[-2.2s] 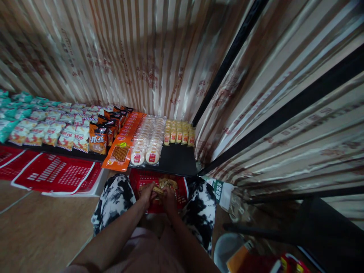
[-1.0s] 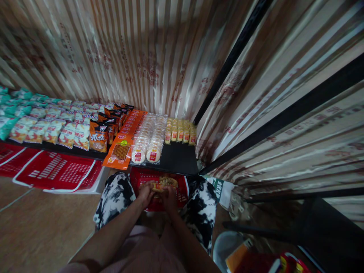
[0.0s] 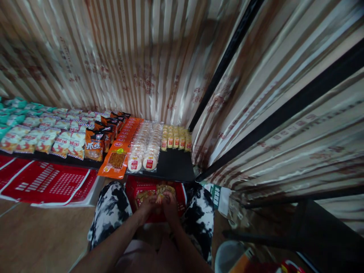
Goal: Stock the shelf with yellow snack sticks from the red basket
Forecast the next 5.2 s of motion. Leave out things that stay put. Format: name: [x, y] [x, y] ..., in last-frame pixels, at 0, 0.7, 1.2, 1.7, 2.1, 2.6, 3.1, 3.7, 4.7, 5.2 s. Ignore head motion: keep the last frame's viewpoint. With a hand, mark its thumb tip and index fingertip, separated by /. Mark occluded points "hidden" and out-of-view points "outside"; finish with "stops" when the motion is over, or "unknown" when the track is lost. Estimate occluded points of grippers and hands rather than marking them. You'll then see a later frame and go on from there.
yellow snack stick packet: [160, 199] [164, 191] [165, 184] [170, 173] [171, 166] [172, 159] [173, 153] [173, 147] stops
left hand: [162, 204]/[160, 200] [164, 198]/[161, 189] [166, 188]/[164, 182] [168, 176]/[167, 171] [169, 168]/[170, 163] [170, 165]/[170, 158] [173, 158]/[172, 152] [173, 151]/[172, 146] [174, 151]/[176, 148] unknown
right hand: [166, 199]/[163, 194] [169, 193]/[169, 189] [170, 187]/[169, 182] [173, 179]/[174, 171] [173, 172]/[175, 164] [175, 167]/[176, 157] [175, 160]/[177, 151] [174, 153]/[176, 145] [173, 154]/[173, 146] [173, 155]/[173, 147]

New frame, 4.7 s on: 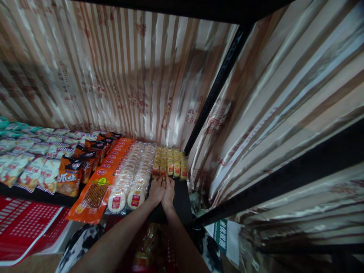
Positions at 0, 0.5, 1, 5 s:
right hand: [165, 184]/[165, 174] [164, 186]/[165, 174] [165, 187]/[165, 177] [143, 247]/[136, 238]

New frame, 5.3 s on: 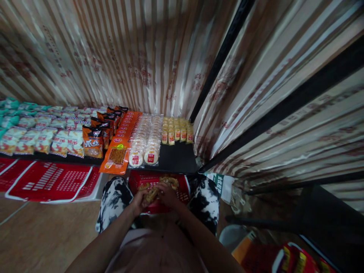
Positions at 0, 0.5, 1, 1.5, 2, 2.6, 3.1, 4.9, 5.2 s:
yellow snack stick packet: [151, 196] [153, 197] [155, 198] [160, 202] [162, 203] [164, 202] [168, 187] [183, 145] [182, 142]
left hand: [150, 194]/[152, 191] [149, 193]/[153, 190] [151, 190]/[157, 198] [153, 193]/[159, 204] [155, 194]/[158, 200] [160, 196]/[159, 201] [167, 188]/[163, 188] [181, 148]/[181, 146] [180, 146]/[178, 143]
right hand: [160, 193]/[154, 188] [161, 198]/[156, 192] [162, 203]/[159, 198] [165, 201]/[164, 201] [168, 199]/[166, 201] [169, 195]/[167, 198] [172, 179]/[173, 175] [184, 148]/[185, 143] unknown

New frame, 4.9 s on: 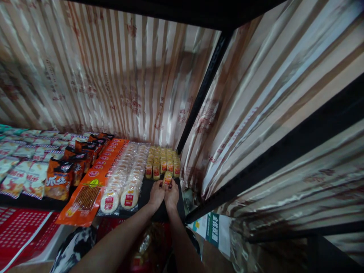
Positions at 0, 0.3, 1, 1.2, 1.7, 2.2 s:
yellow snack stick packet: [167, 180] [166, 176] [163, 172] stops
left hand: [164, 186]/[165, 182] [163, 182]/[162, 178] [161, 182]/[163, 177] [162, 180]/[163, 176] [161, 182]/[163, 179] [160, 192]/[162, 192]

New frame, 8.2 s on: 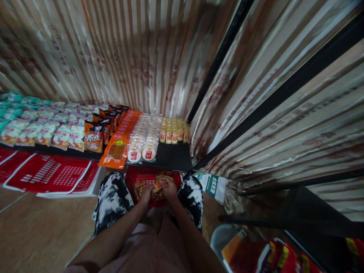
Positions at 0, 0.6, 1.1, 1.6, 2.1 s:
yellow snack stick packet: [158, 187] [159, 190] [163, 189] [169, 174] [174, 163]
left hand: [155, 185]/[156, 188] [157, 183]/[159, 189] [163, 183]/[162, 187] [168, 177]/[167, 175] [173, 165]/[172, 164]
right hand: [163, 183]/[160, 180] [162, 192]/[156, 183] [165, 191]/[161, 182] [170, 178]/[169, 170] [177, 167]/[177, 159]

